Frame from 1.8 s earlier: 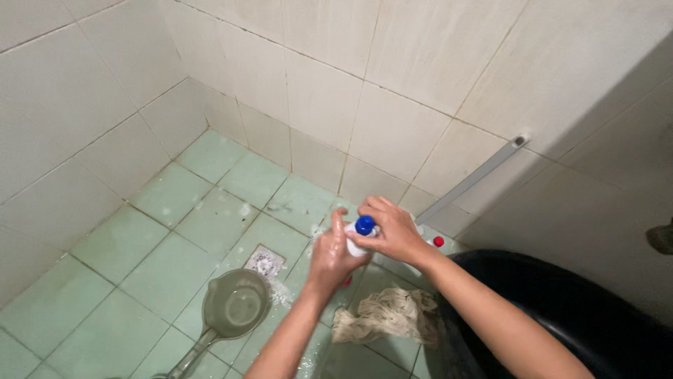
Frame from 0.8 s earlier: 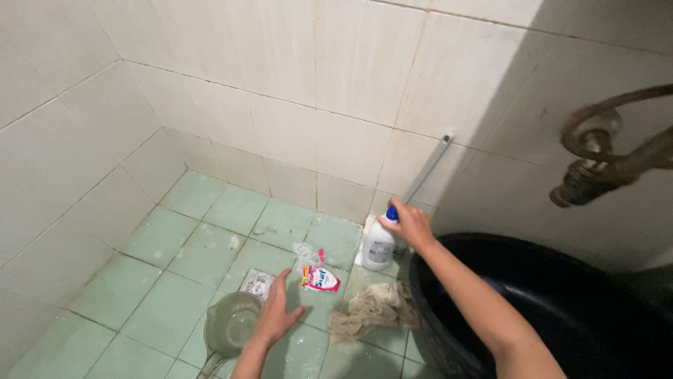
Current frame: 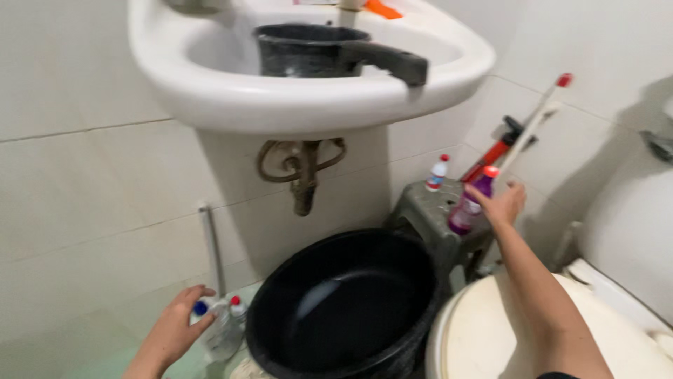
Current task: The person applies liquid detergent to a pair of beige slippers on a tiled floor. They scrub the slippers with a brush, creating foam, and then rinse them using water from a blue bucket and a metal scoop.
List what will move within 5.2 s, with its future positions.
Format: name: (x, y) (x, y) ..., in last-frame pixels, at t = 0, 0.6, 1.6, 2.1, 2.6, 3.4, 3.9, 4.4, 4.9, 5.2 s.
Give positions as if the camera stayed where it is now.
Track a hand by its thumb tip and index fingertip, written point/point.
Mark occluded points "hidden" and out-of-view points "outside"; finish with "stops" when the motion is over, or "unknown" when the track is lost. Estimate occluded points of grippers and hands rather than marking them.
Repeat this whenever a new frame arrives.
purple detergent bottle: (472, 203) (353, 249) hidden hidden outside outside outside outside hidden hidden
red-orange bottle cap: (490, 171) (344, 216) hidden hidden outside hidden hidden hidden hidden hidden
left hand: (217, 313)/(212, 293) outside unknown
right hand: (475, 181)/(503, 175) (337, 246)/(339, 218) unknown

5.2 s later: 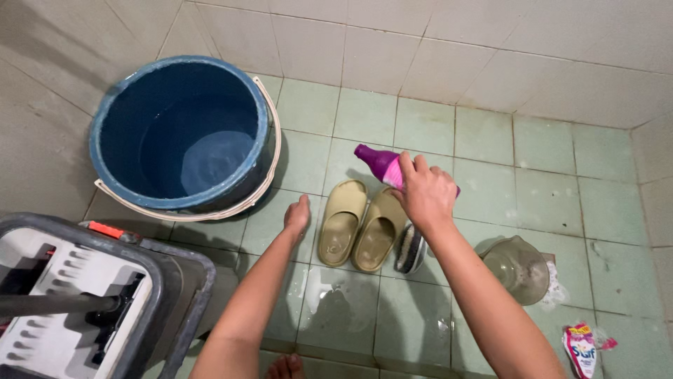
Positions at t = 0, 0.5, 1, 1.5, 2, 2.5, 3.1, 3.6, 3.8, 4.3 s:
purple detergent bottle: (397, 172) (381, 244) (390, 208) (417, 228) (478, 234) (521, 287) (636, 338) (628, 340) (628, 347) (572, 355)
red-orange bottle cap: hidden hidden hidden (387, 185) (432, 204) (503, 232) (584, 272) (641, 299) (640, 314) hidden
left hand: (304, 195)/(307, 211) (309, 194)/(312, 213) (321, 198)/(324, 211) (385, 177)/(385, 188) (447, 171)/(434, 186) (520, 228)/(503, 224) (631, 280)/(635, 268) (651, 319)/(638, 287) (607, 274)/(603, 261) (642, 321)/(624, 317)
right hand: (392, 196)/(405, 156) (384, 244)/(382, 227) (387, 229)/(400, 193) (406, 246)/(424, 209) (454, 248)/(490, 211) (509, 300)/(499, 250) (597, 340)/(622, 302) (583, 334)/(627, 318) (586, 339)/(629, 327) (549, 355)/(566, 324)

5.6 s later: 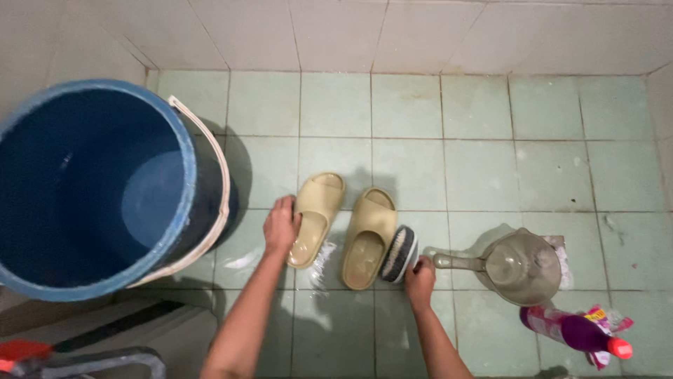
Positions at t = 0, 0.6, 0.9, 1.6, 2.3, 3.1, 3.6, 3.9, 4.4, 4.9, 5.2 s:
gray scrub brush: (399, 254) (380, 265) (377, 270) (372, 258) (379, 258) (396, 211) (403, 220) (396, 214) (406, 213) (415, 228) (405, 222)
left hand: (300, 215)/(294, 197) (367, 234)/(389, 220) (367, 230)/(387, 223) (362, 231)/(387, 222) (378, 236)/(384, 218) (362, 245)/(360, 214) (362, 235)/(365, 210) (367, 244)/(364, 211) (363, 239)/(364, 210) (358, 243)/(368, 210) (361, 248)/(366, 214)
right hand: (410, 263)/(417, 262) (367, 288)/(385, 270) (376, 298)/(383, 272) (371, 281)/(379, 257) (375, 282)/(387, 260) (384, 221)/(401, 205) (393, 232)/(408, 211) (387, 225)/(399, 211) (396, 218)/(413, 208) (403, 235)/(416, 231) (393, 239)/(408, 234)

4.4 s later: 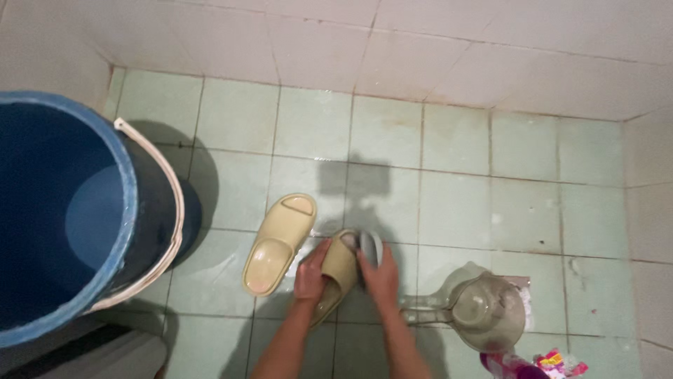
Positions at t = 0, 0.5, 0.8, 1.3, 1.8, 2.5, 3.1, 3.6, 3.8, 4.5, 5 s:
beige slipper: (335, 274) (340, 278) (336, 279) (337, 275) (338, 266) (333, 272) (325, 291) (340, 284) (335, 282) stops
gray scrub brush: (369, 252) (376, 267) (366, 260) (350, 276) (345, 263) (308, 283) (313, 267) (363, 251) (366, 299) (361, 254) (368, 262)
left hand: (324, 271)/(328, 242) (317, 276)/(331, 243) (320, 280)/(329, 247) (319, 274)/(328, 243) (328, 274)/(318, 249) (317, 280)/(297, 266) (331, 295)/(297, 261) (335, 294)/(309, 265) (333, 293)/(317, 272) (329, 287)/(317, 266) (325, 289)/(314, 267)
right hand: (359, 254)/(379, 244) (365, 272)/(379, 268) (354, 276)/(371, 271) (340, 282)/(357, 264) (339, 275)/(353, 249) (313, 298)/(308, 268) (319, 284)/(320, 248) (355, 250)/(368, 229) (358, 298)/(377, 290) (353, 263)/(368, 253) (371, 278)/(369, 250)

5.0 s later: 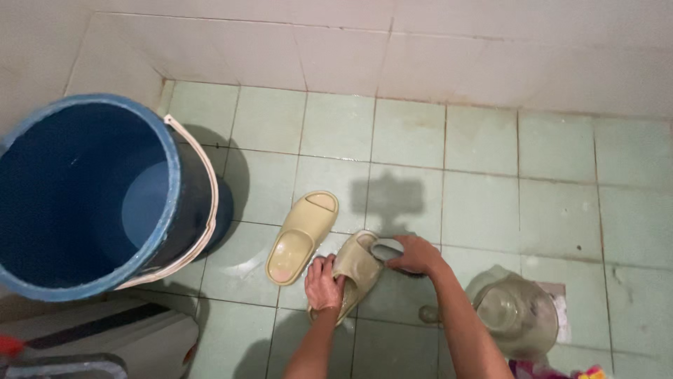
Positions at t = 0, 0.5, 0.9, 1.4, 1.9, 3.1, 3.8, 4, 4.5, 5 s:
beige slipper: (352, 274) (356, 270) (360, 269) (360, 283) (441, 324) (367, 252) (387, 261) (393, 249) (385, 259) (378, 257)
gray scrub brush: (387, 251) (370, 296) (376, 305) (396, 270) (484, 307) (406, 233) (435, 236) (395, 294) (425, 241) (418, 237)
left hand: (344, 276)/(333, 254) (346, 277)/(337, 254) (351, 274)/(341, 253) (363, 291)/(334, 262) (434, 368)/(425, 309) (364, 285)/(358, 262) (369, 294)/(378, 271) (374, 293)/(376, 272) (383, 295)/(378, 276) (381, 281)/(372, 264)
right hand: (389, 266)/(388, 239) (357, 298)/(371, 294) (370, 303)/(382, 299) (384, 268)/(408, 253) (476, 326)/(485, 280) (390, 248)/(402, 224) (427, 249)/(442, 224) (389, 310)/(398, 275) (410, 258)/(426, 226) (410, 250)/(421, 220)

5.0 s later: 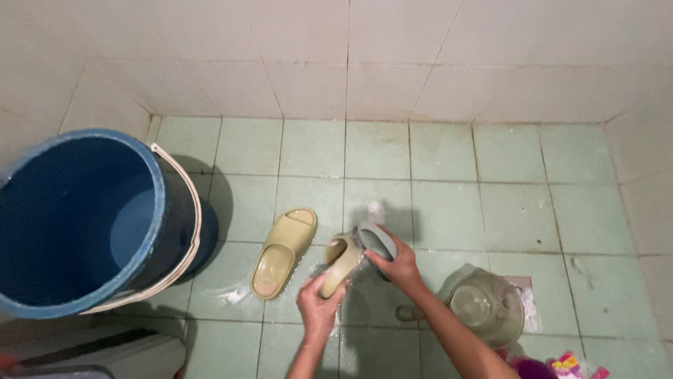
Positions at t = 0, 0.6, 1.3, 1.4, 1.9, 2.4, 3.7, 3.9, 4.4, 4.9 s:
beige slipper: (341, 263) (349, 250) (341, 254) (338, 254) (341, 258) (336, 269) (346, 283) (345, 281) (349, 278) (367, 271)
gray scrub brush: (375, 243) (383, 252) (360, 249) (357, 241) (389, 269) (319, 287) (361, 267) (370, 263) (372, 249) (350, 301)
left hand: (344, 286)/(335, 270) (368, 258)/(363, 240) (350, 258)/(345, 235) (349, 252)/(337, 235) (326, 259)/(331, 230) (309, 300)/(307, 282) (321, 302)/(329, 280) (322, 305)/(323, 281) (337, 308)/(325, 283) (340, 315)/(333, 287)
right hand: (368, 255)/(378, 228) (368, 266)/(385, 230) (349, 265)/(360, 229) (350, 254)/(361, 223) (388, 260)/(386, 252) (318, 305)/(323, 270) (350, 280)/(358, 255) (360, 275)/(369, 252) (367, 260)/(378, 234) (356, 318)/(350, 286)

